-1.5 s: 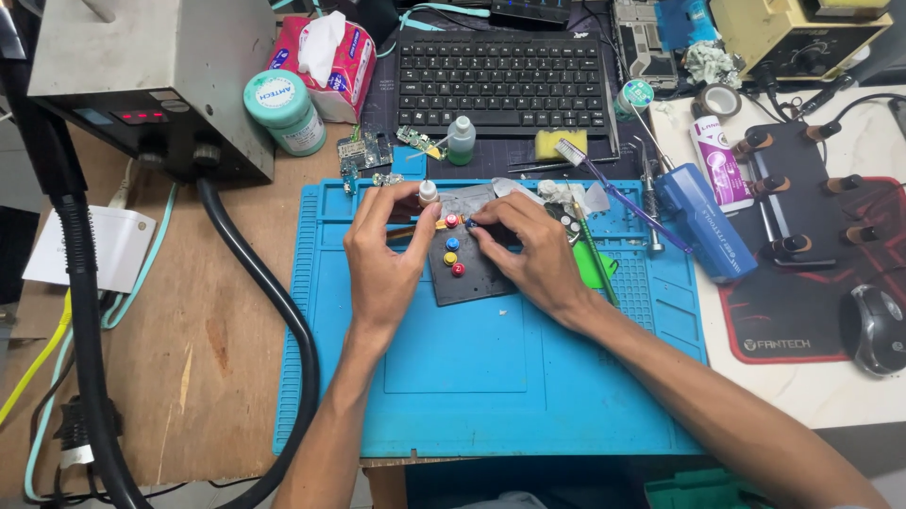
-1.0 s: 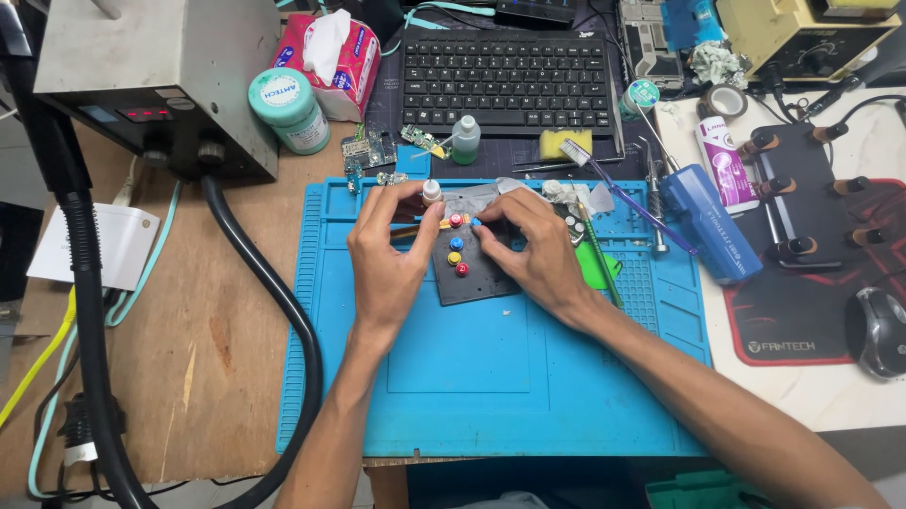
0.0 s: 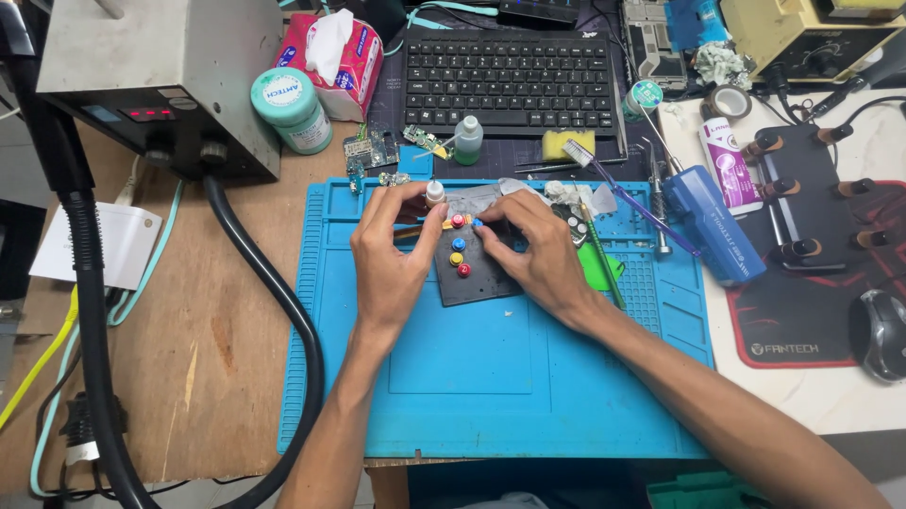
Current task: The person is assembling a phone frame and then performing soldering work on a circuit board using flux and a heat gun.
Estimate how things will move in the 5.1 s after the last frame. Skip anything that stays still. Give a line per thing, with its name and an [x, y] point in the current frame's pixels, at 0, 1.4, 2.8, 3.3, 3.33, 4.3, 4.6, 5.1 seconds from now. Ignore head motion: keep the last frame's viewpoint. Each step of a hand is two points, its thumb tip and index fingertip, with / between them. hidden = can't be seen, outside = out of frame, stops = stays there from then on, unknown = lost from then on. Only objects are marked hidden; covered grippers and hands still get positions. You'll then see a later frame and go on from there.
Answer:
small brown flux bottle with white cap: [433, 197] [502, 151] [523, 143] stops
black hot air gun with hose: [52, 131] [52, 131] [52, 131] [52, 131] [52, 131] outside outside [95, 121]
metal tweezers: [562, 167] [562, 167] hidden [546, 150] [545, 148] [562, 174] [561, 209] [600, 173]
left hand: [445, 207]/[436, 185] [514, 157]/[511, 150] [31, 186]/[120, 170] [11, 212]/[107, 188] [12, 212]/[105, 189] outside outside outside
right hand: [479, 229]/[479, 220] [560, 194]/[556, 185] [554, 178]/[551, 168] [535, 159]/[533, 147] [535, 154]/[532, 142] [565, 150]/[568, 125] [544, 177]/[536, 171] [574, 182]/[544, 176]

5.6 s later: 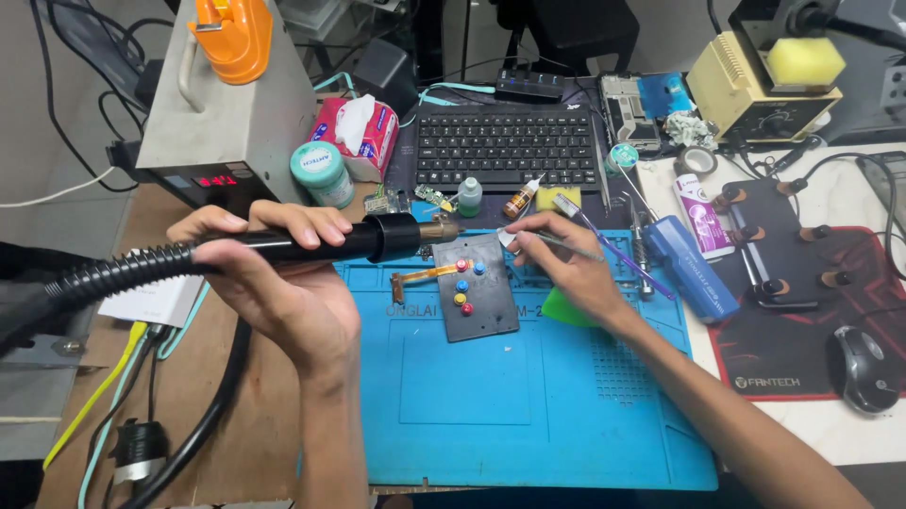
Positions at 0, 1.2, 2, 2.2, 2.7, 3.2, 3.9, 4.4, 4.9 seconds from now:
black hot air gun with hose: [323, 243] [323, 234] [321, 239] [318, 239] [315, 238] [319, 237] [407, 218] [429, 220] [421, 230]
metal tweezers: [549, 240] [512, 273] [499, 257] [498, 258] [499, 256] [500, 256] [556, 248] [553, 256] [549, 266]
blue magnetic pin: [478, 267] [477, 266] [464, 255] [463, 257] [463, 256] [460, 255] [467, 246] stops
left hand: [203, 245]/[238, 226] [264, 219]/[278, 227] [274, 225]/[293, 233] [266, 229]/[284, 233] [253, 231]/[274, 235] [260, 231]/[279, 234] [411, 162]/[402, 190] [445, 163]/[441, 202] [439, 176]/[439, 218]
right hand: [522, 236]/[509, 231] [479, 275]/[484, 267] [468, 264]/[470, 251] [468, 264]/[470, 251] [469, 264]/[470, 252] [469, 262]/[469, 251] [522, 241]/[525, 232] [521, 261]/[517, 251] [516, 263]/[520, 253]

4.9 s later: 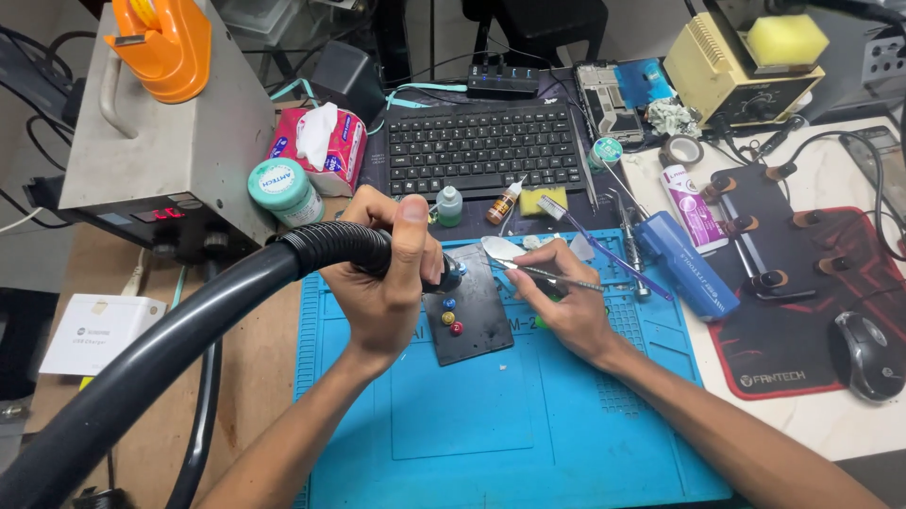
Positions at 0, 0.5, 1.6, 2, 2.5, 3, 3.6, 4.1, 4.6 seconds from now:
black hot air gun with hose: [406, 259] [395, 261] [388, 255] [404, 257] [411, 261] stops
metal tweezers: [546, 276] [538, 299] stops
left hand: [422, 196]/[426, 244] [410, 193]/[419, 244] [389, 187]/[381, 235] [409, 196]/[399, 244] [424, 202]/[432, 251] [430, 208]/[433, 255] [417, 199]/[424, 244] [425, 203]/[429, 249] [423, 202]/[430, 249]
right hand: [511, 275]/[514, 264] [505, 288]/[514, 277] [504, 296]/[507, 284] [506, 290]/[508, 280] [506, 283]/[505, 278] stops

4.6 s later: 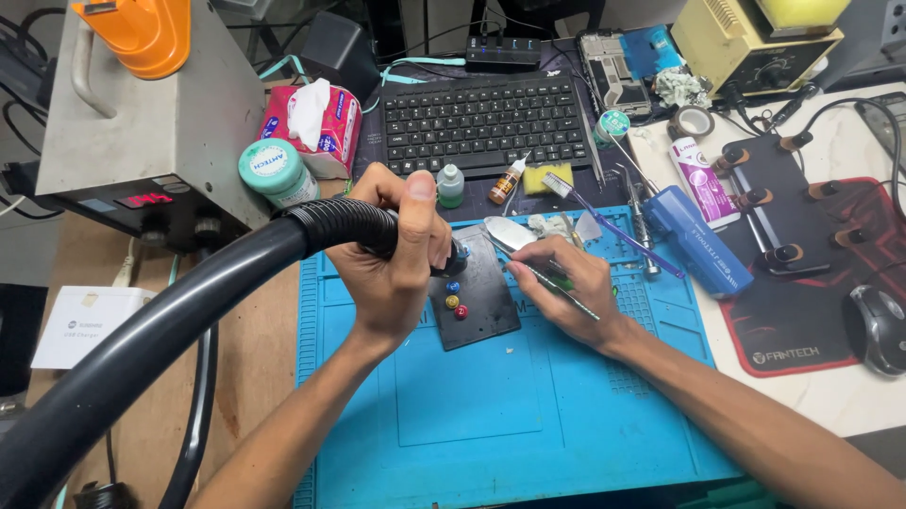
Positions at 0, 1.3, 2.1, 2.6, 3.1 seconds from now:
metal tweezers: [545, 280] [545, 280] [545, 280] [521, 306] [518, 311]
right hand: [514, 262]/[513, 259] [514, 262]/[514, 258] [512, 265]/[511, 261] [492, 296]/[500, 288] [489, 298]/[493, 294]

